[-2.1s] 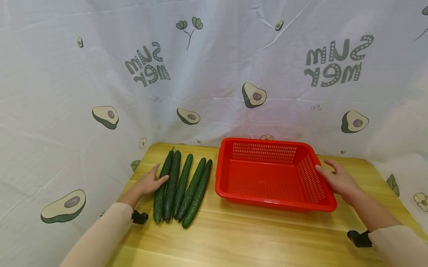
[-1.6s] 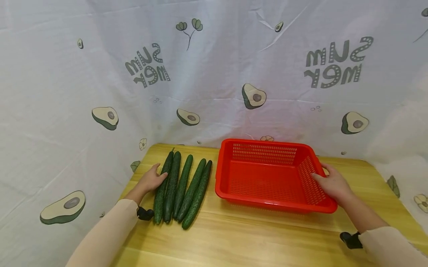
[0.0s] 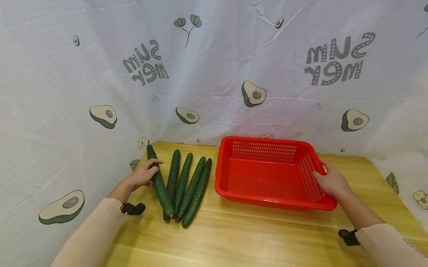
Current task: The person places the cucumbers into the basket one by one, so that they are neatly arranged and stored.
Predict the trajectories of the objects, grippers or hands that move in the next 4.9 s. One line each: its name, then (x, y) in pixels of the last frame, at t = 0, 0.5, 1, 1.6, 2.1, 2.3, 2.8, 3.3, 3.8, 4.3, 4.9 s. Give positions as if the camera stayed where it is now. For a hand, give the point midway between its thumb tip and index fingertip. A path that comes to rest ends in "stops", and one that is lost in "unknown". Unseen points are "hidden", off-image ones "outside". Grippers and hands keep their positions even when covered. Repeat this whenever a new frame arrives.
long green cucumber with stem: (158, 182) (171, 173) (191, 157) (228, 146) (244, 147) (250, 148) (252, 148) (255, 154) (258, 155) stops
left hand: (167, 166) (174, 159) (190, 145) (230, 136) (245, 137) (251, 139) (256, 141) (263, 145) (264, 148) (263, 149) (259, 150)

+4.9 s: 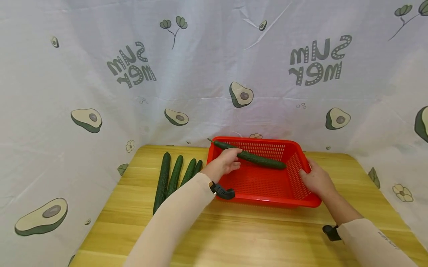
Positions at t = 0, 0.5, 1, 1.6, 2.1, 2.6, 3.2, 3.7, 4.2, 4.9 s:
thick dark green cucumber: (162, 186) (162, 186) (162, 186) (160, 187) (156, 188) (153, 186) (155, 169) (166, 170) (191, 182) (229, 180)
left hand: (248, 150) (230, 143) (188, 151) (169, 182) (163, 187) (160, 189) (160, 181) (171, 174) (193, 172) (222, 173)

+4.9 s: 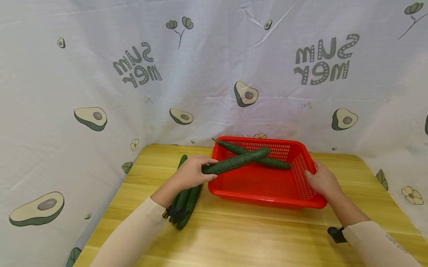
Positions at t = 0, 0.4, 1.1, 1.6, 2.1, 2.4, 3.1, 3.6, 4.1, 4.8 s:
thick dark green cucumber: (231, 163) (247, 168) (252, 162) (257, 162) (254, 162) (254, 163) (255, 164) (251, 168) (248, 173) (247, 174)
red plastic basket: (264, 173) (264, 172) (265, 171) (265, 172) (264, 173) (264, 174) (265, 175) (261, 178) (258, 183) (258, 185)
left hand: (226, 171) (242, 168) (254, 161) (260, 162) (255, 163) (255, 162) (252, 163) (248, 167) (243, 171) (242, 166)
right hand: (319, 166) (318, 164) (320, 165) (319, 165) (316, 166) (317, 166) (317, 168) (315, 170) (312, 177) (312, 172)

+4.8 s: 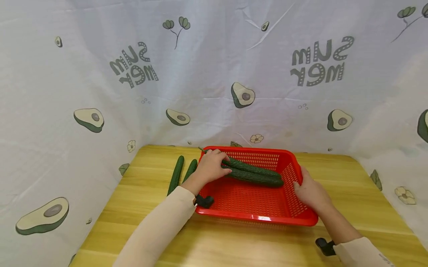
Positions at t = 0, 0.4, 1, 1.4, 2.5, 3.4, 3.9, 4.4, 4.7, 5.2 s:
slim green cucumber: (174, 182) (174, 182) (172, 187) (166, 187) (160, 173) (204, 157) (235, 169) (246, 178) (250, 179) (248, 181)
left hand: (238, 167) (209, 157) (179, 185) (174, 188) (163, 179) (197, 168) (226, 174) (243, 179) (250, 179) (250, 180)

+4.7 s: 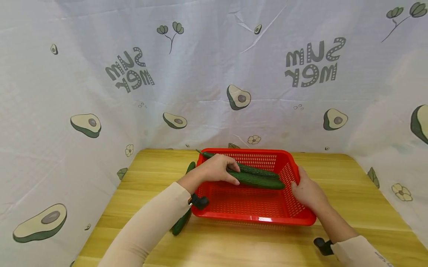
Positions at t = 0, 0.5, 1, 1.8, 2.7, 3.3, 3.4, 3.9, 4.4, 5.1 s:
slim green cucumber: (247, 179) (246, 183) (246, 185) stops
green cucumber: (191, 168) (191, 168) (191, 168) (191, 168) (191, 168) (191, 168) (181, 194) (175, 193) (168, 192) (163, 187)
left hand: (248, 180) (247, 181) (240, 181) (234, 184) (227, 170) (194, 183) (193, 189) (183, 190) (175, 195) (167, 187)

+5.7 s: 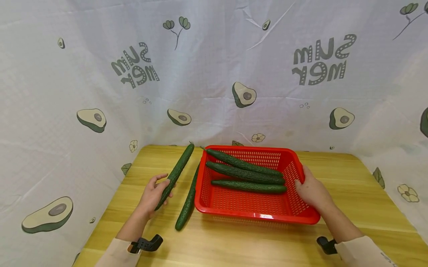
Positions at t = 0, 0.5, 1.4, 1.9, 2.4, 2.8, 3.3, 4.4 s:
green cucumber: (174, 177) (180, 174) (224, 173) (250, 185) (252, 187) (254, 188) (252, 189) (251, 193)
left hand: (174, 177) (182, 177) (215, 180) (239, 182) (255, 183) (257, 184) (245, 184) (231, 192)

